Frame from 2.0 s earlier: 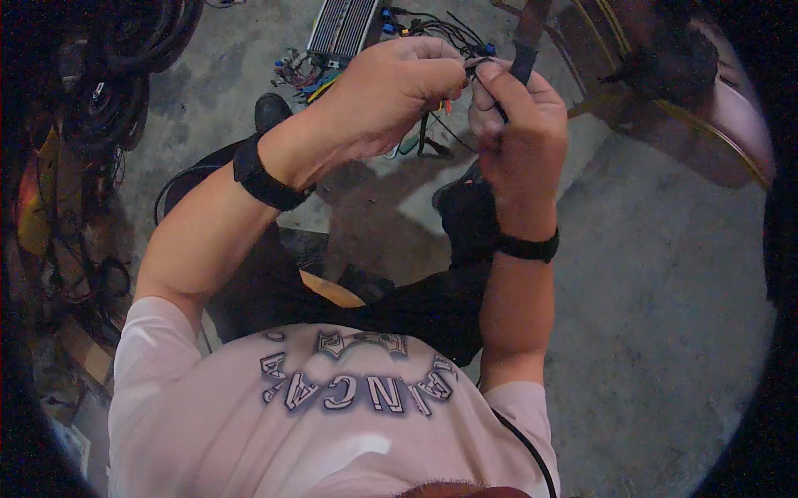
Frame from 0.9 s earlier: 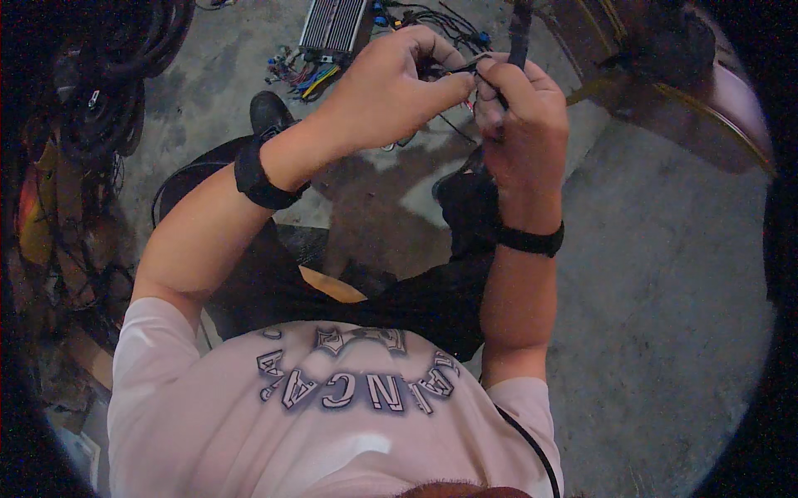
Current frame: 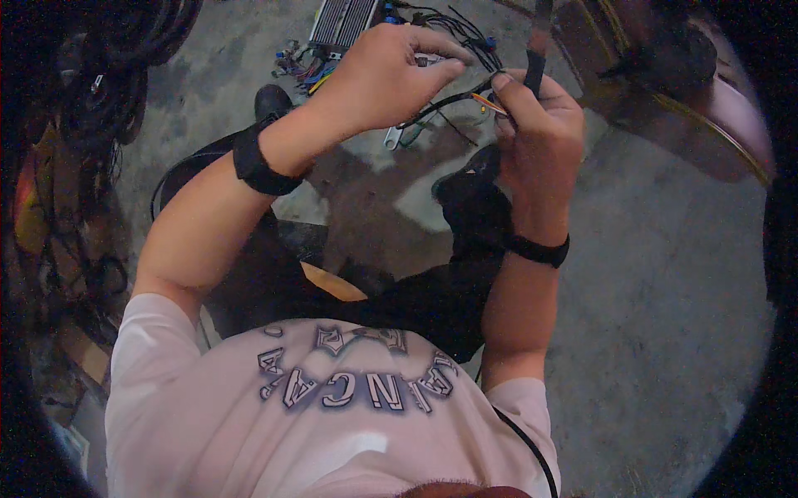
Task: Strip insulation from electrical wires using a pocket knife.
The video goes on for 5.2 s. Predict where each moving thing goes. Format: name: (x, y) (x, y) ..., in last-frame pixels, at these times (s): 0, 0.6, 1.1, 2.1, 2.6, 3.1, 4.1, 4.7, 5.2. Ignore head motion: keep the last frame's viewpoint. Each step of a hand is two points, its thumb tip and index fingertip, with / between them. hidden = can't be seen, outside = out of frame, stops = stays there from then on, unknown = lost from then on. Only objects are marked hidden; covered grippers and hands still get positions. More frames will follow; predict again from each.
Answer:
black-handled knife: (537, 52) (507, 43) (512, 38) (510, 36) (491, 39) (494, 37) (513, 25) (489, 33) (469, 23)
black cable with colored wires: (471, 93) (456, 85) (458, 91) (464, 84) (465, 77) (465, 74) (467, 70) (444, 73) (431, 69)
left hand: (456, 69)/(456, 56) (452, 77)/(445, 77) (458, 74)/(456, 82) (463, 66)/(462, 72) (460, 65)/(456, 67) (459, 63)/(459, 60) (463, 55)/(461, 55) (439, 57)/(439, 53) (425, 51)/(430, 59)
right hand: (503, 78)/(493, 83) (473, 69)/(475, 74) (481, 68)/(480, 72) (482, 69)/(490, 63) (483, 64)/(497, 62) (484, 60)/(494, 62) (487, 49)/(491, 64) (458, 56)/(472, 66) (447, 50)/(450, 62)

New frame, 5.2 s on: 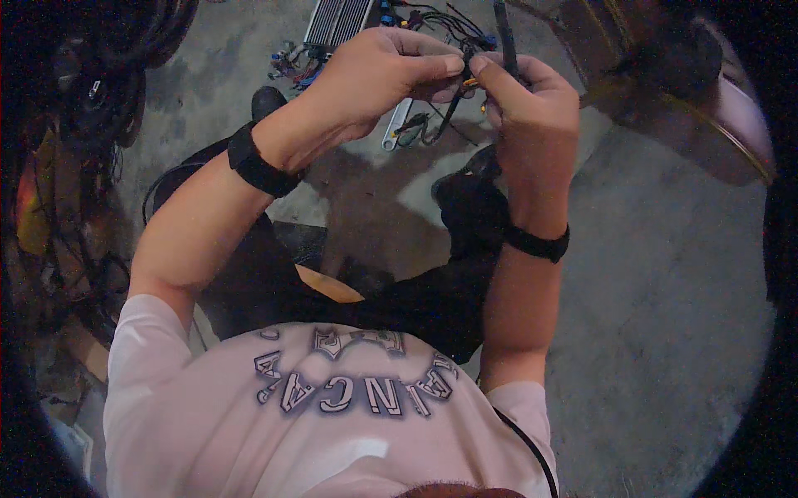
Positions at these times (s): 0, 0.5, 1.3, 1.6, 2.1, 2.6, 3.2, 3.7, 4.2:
black-handled knife: (506, 34) (513, 27) (508, 22) (510, 26) (512, 23) (521, 23) (515, 25) (511, 24) (510, 28)
black cable with colored wires: (465, 78) (479, 71) (478, 67) (476, 71) (483, 71) stops
left hand: (461, 60)/(462, 67) (474, 55)/(474, 62) (472, 55)/(467, 50) (466, 46)/(467, 48) (470, 44)/(474, 55) (476, 38)/(481, 47) (474, 42)/(479, 51) (476, 44)/(478, 53) (470, 47)/(475, 54)
right hand: (485, 62)/(483, 71) (497, 55)/(494, 62) (496, 47)/(498, 52) (495, 53)/(496, 58) (496, 51)/(496, 59) (504, 52)/(494, 61) (495, 53)/(498, 52) (500, 54)/(499, 58) (494, 59)/(497, 64)

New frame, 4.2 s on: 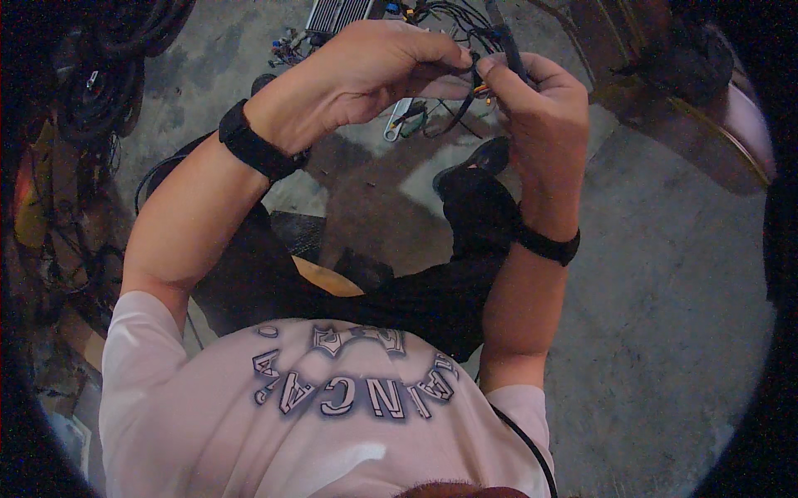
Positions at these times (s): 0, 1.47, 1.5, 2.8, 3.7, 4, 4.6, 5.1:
black cable with colored wires: (475, 82) (470, 84) (470, 84) (459, 76) (465, 73) (467, 74) (463, 89) (467, 79)
right hand: (485, 65)/(489, 70) (489, 70)/(489, 79) (490, 69)/(489, 79) (488, 61)/(476, 75) (498, 63)/(494, 72) (502, 67)/(497, 76) (499, 73)/(501, 91) (503, 76)/(500, 87)

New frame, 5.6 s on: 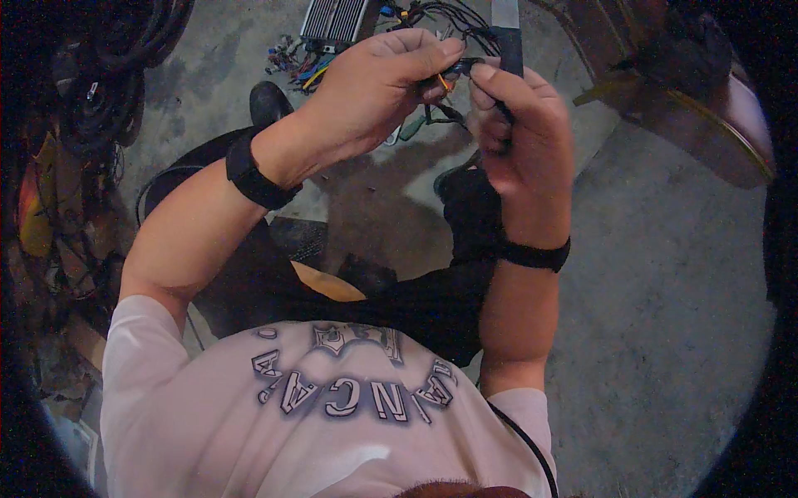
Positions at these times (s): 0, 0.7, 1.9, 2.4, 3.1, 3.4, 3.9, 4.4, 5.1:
black-handled knife: (509, 32) (516, 32) (522, 33) (508, 32) (483, 41) (481, 37) (475, 47) (459, 40) (475, 49)
black cable with colored wires: (455, 71) (468, 70) (467, 68) (459, 66) (442, 67) (438, 70) (433, 79) (427, 80) (432, 92)
left hand: (448, 38)/(458, 65) (463, 46)/(470, 65) (447, 70)/(457, 53) (449, 69)/(454, 54) (435, 77)/(435, 60) (427, 74)/(429, 54) (421, 76)/(419, 61) (422, 59)/(411, 59) (418, 68)/(425, 72)
right hand: (487, 68)/(486, 77) (498, 67)/(495, 74) (484, 66)/(484, 67) (474, 68)/(465, 74) (451, 84)/(449, 84) (445, 85)/(446, 82) (445, 93)/(443, 95) (440, 82)/(438, 68) (455, 79)/(444, 74)

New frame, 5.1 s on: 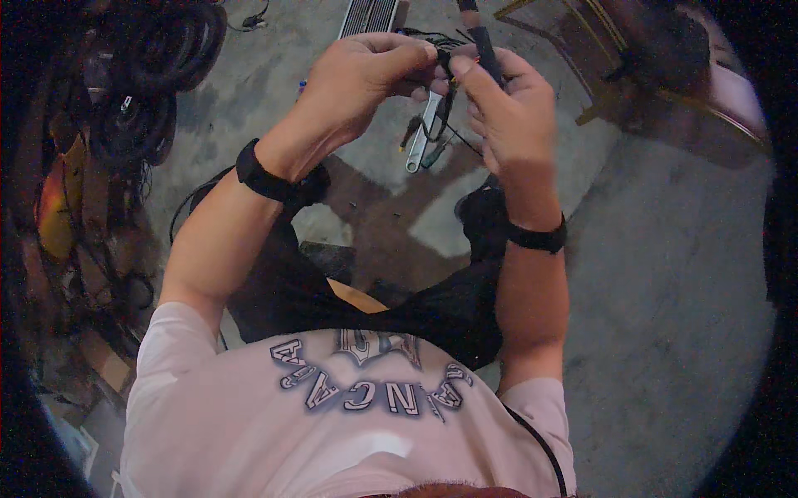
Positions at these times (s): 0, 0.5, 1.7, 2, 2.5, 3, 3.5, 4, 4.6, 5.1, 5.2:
black-handled knife: (479, 32) (501, 116) (514, 109) (510, 98) (510, 108) (511, 117) (512, 121) (523, 104) (506, 75) (500, 82) (502, 86)
black cable with colored wires: (445, 75) (437, 93) (438, 75) (434, 66) (434, 74) (428, 84) (428, 94) (444, 67) (431, 22) (420, 29) (423, 33)
left hand: (431, 51)/(437, 61) (421, 67)/(429, 79) (426, 44)/(434, 59) (420, 33)/(430, 48) (431, 57)/(428, 59) (426, 68)/(418, 73) (426, 82)/(421, 79) (433, 43)/(430, 48) (421, 7)/(447, 20) (410, 20)/(431, 39) (413, 25)/(429, 49)
right hand: (464, 58)/(455, 60) (517, 142)/(517, 128) (535, 136)/(534, 130) (531, 122)/(534, 113) (533, 132)/(533, 119) (533, 138)/(528, 126) (535, 139)/(531, 130) (546, 126)/(534, 120) (531, 90)/(518, 92) (520, 100)/(514, 99) (521, 103)/(515, 101)

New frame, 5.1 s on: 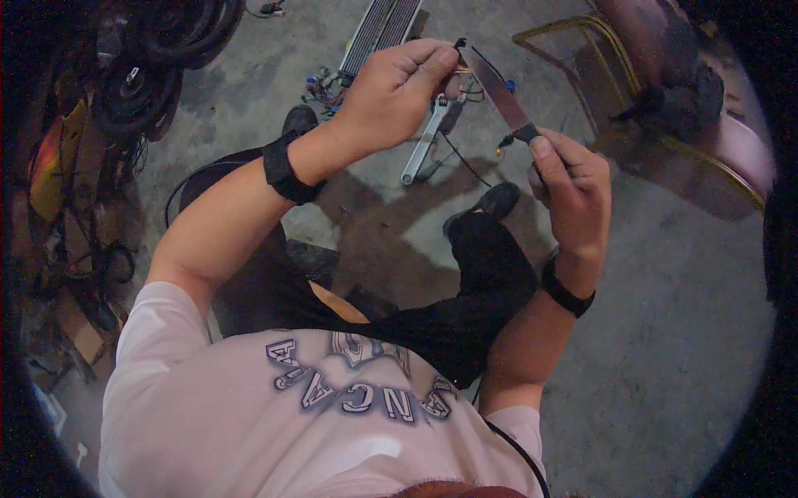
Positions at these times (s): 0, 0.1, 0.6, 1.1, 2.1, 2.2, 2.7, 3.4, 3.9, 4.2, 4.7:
black-handled knife: (519, 122) (521, 126) (507, 124) (506, 127) (507, 137) (508, 135) (511, 138) (494, 128) (506, 142) stops
black cable with colored wires: (458, 62) (459, 66) (448, 59) (451, 61) (452, 76) (453, 78) (450, 86) (444, 70) (449, 77) stops
left hand: (453, 53)/(464, 72) (454, 58)/(460, 80) (449, 53)/(463, 52) (446, 53)/(473, 55) (452, 68)/(464, 74) (451, 69)/(463, 84) (451, 74)/(467, 89) (437, 66)/(451, 75) (445, 69)/(467, 84) (444, 70)/(476, 76) (449, 76)/(474, 75)
right hand: (537, 143)/(528, 137) (538, 146)/(529, 139) (522, 145)/(517, 134) (521, 149)/(516, 142) (522, 159)/(515, 149) (524, 158)/(517, 146) (525, 160)/(517, 148) (509, 152)/(504, 139) (522, 163)/(513, 148) (524, 165)/(514, 150) (520, 158)/(515, 147)

